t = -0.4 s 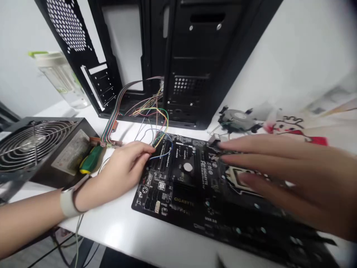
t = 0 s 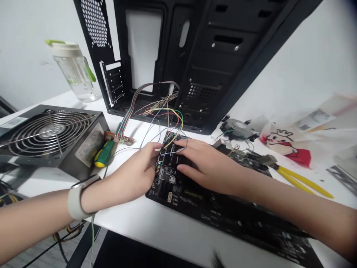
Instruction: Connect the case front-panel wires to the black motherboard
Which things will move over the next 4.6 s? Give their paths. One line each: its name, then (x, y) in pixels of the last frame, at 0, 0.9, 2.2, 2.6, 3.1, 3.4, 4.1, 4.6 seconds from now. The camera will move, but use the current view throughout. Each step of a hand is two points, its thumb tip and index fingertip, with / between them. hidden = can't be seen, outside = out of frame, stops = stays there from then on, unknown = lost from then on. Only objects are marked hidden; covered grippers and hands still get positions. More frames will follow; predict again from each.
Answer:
black motherboard: (215, 190) (225, 177) (216, 200) stops
multicolored front-panel wire bundle: (166, 123) (166, 123) (166, 123) (165, 130) (169, 132) (167, 133) (167, 134) (167, 130)
left hand: (154, 167)/(165, 151) (167, 175)/(171, 172) (169, 175)/(168, 151) (171, 176)/(166, 157) (169, 170)/(166, 149) stops
right hand: (177, 164)/(173, 155) (214, 212)/(201, 183) (175, 162)/(171, 153) (165, 161)/(167, 162) (166, 160)/(167, 166) (166, 160)/(166, 165) (166, 157)/(164, 164) (169, 151)/(168, 160)

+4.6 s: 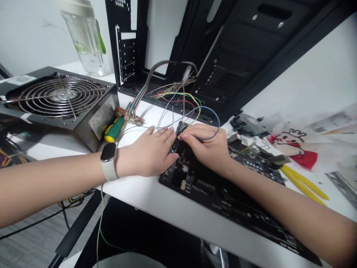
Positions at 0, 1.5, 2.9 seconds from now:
left hand: (177, 154)/(175, 135) (178, 153)/(178, 143) (183, 159)/(176, 140)
right hand: (183, 133)/(180, 143) (177, 136)/(175, 139) (173, 130)/(178, 141)

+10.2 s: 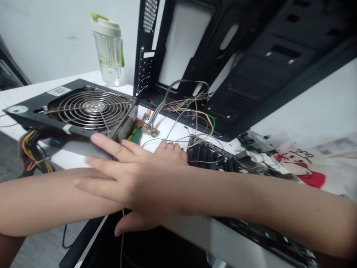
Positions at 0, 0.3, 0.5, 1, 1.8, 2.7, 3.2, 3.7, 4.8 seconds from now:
right hand: (111, 234)/(76, 180) (171, 231)/(155, 201) (253, 128)/(258, 149) (191, 143)/(194, 148) (193, 141)/(193, 150) (197, 140)/(199, 149) (199, 139)/(199, 147) (191, 142)/(194, 147) (188, 141)/(187, 144)

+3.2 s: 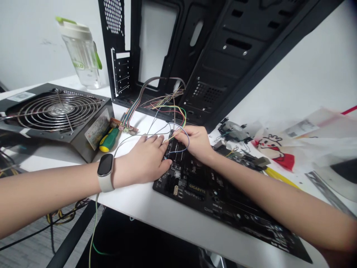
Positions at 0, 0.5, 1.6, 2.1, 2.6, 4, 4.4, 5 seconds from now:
left hand: (171, 159)/(167, 141) (171, 159)/(168, 141) (171, 160)/(168, 144) (169, 160)/(171, 144) (170, 160)/(170, 145) (170, 159)/(168, 142) (171, 159)/(168, 141) (175, 141)/(164, 154)
right hand: (174, 134)/(176, 141) (169, 138)/(172, 142) (164, 137)/(165, 140) (179, 133)/(175, 138) (168, 136)/(167, 140) (167, 126)/(171, 131) (174, 121)/(176, 129) (231, 138)/(222, 114)

